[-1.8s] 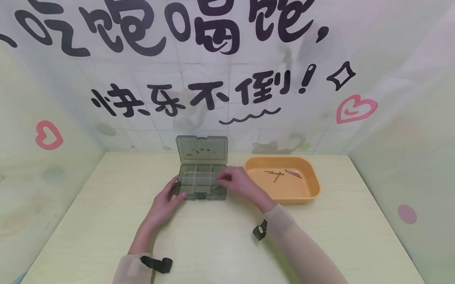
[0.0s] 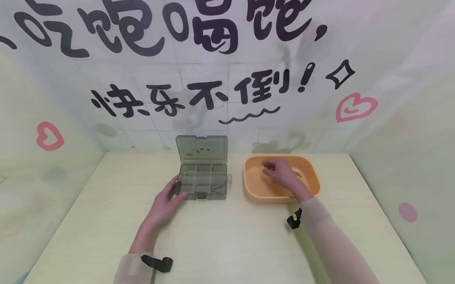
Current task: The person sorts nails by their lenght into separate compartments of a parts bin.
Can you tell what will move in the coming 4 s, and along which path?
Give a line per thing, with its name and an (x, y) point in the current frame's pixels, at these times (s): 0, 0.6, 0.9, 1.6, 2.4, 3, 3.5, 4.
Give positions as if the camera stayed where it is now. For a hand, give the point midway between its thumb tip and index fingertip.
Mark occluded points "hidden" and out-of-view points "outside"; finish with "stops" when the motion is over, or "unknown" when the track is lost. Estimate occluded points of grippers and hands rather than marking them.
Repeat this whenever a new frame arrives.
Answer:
short dark nail: hidden hidden hidden (267, 171) (266, 173) (265, 174) (259, 171) (248, 171)
right hand: (256, 168) (260, 167) (262, 169) (262, 173) (262, 175) (259, 173) (254, 171) (244, 172)

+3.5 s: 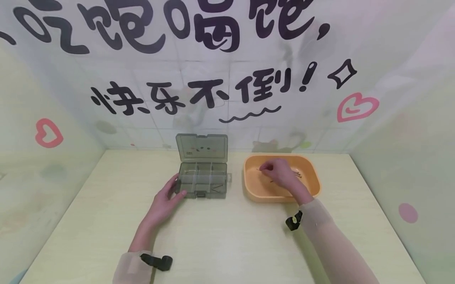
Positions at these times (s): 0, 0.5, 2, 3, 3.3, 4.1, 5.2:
short dark nail: (259, 170) (248, 170) (218, 183) stops
right hand: (254, 171) (244, 171) (213, 181) (224, 173) (235, 171) (266, 175) (271, 181)

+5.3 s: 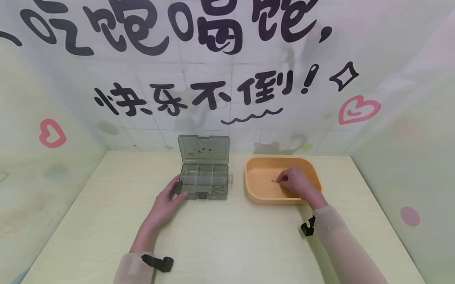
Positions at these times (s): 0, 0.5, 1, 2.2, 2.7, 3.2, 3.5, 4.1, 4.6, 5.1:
medium dark nail: (276, 181) (274, 180) (269, 174) (226, 175) (210, 182) (203, 182) (201, 183) (201, 189) stops
right hand: (272, 183) (269, 181) (265, 177) (226, 177) (205, 182) (198, 180) (197, 180) (200, 177) (208, 173) (235, 165)

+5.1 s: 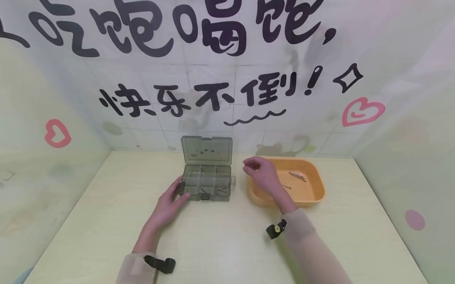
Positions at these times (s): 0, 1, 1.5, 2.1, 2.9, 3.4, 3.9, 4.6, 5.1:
medium dark nail: (286, 187) (286, 187) (286, 187) (282, 184) (282, 180) (278, 175) (260, 172) (231, 175) (218, 178)
right hand: (238, 166) (283, 176) (281, 179) (278, 186) (278, 183) (274, 178) (257, 174) (229, 177) (216, 182)

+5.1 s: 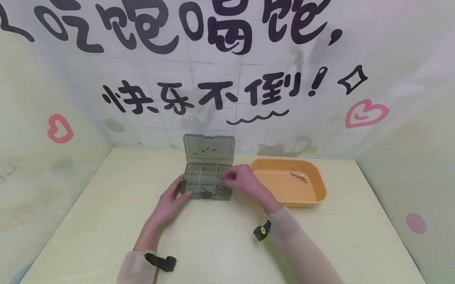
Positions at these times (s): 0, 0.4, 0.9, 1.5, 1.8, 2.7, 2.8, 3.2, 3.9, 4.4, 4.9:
medium dark nail: (220, 177) (212, 179) (208, 181) (206, 189) stops
right hand: (218, 181) (209, 181) (204, 179) (206, 177) (213, 174) (265, 171) (270, 170) (286, 170) (291, 173) (291, 176) (291, 177)

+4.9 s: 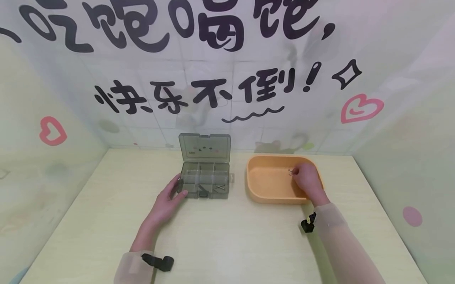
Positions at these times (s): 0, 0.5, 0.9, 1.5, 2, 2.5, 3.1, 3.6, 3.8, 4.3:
long dark nail: (292, 171) (292, 171) (292, 172) (288, 172) (277, 167) (259, 165) (230, 164) (209, 171) (204, 171) (200, 174)
right hand: (287, 174) (285, 176) (287, 177) (281, 174) (271, 169) (253, 167) (226, 167) (205, 172) (200, 172) (195, 174)

